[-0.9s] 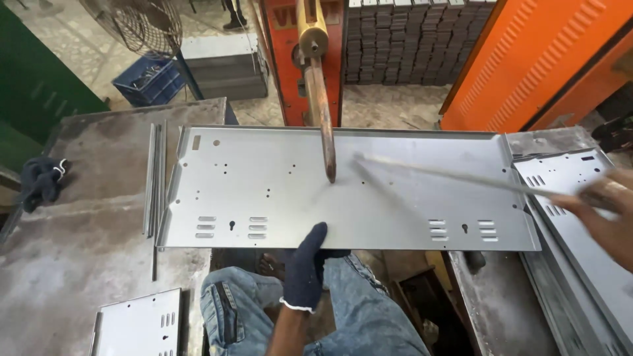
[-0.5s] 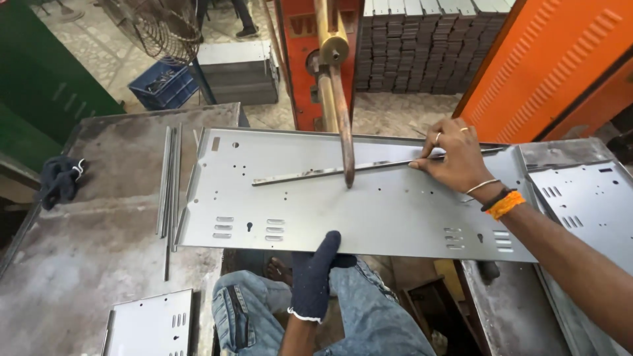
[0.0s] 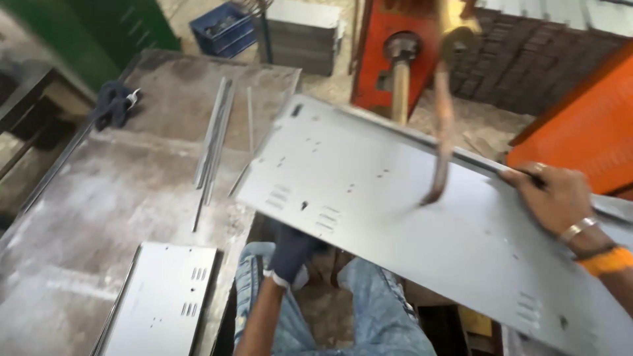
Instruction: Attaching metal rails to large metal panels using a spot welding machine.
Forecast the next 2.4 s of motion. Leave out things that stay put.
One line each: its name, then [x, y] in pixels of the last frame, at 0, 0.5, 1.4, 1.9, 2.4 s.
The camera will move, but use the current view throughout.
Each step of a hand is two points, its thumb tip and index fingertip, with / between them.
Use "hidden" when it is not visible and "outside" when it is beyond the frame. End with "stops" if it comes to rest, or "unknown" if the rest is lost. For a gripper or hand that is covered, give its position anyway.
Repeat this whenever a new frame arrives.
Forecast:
large vented metal panel: [435, 222] [426, 223] [415, 220] [429, 223] [425, 225]
long narrow metal rail: [470, 158] [454, 165] [442, 149] [454, 156] [447, 159]
thin metal rail strip: [250, 129] [244, 148] [341, 157] [453, 167] [424, 166]
left hand: [321, 228]/[321, 222] [259, 201]/[248, 200] unknown
right hand: [510, 175]/[517, 175] [510, 194]/[507, 194] [478, 152]/[478, 149] [478, 166]/[478, 157] [481, 166]/[473, 154]

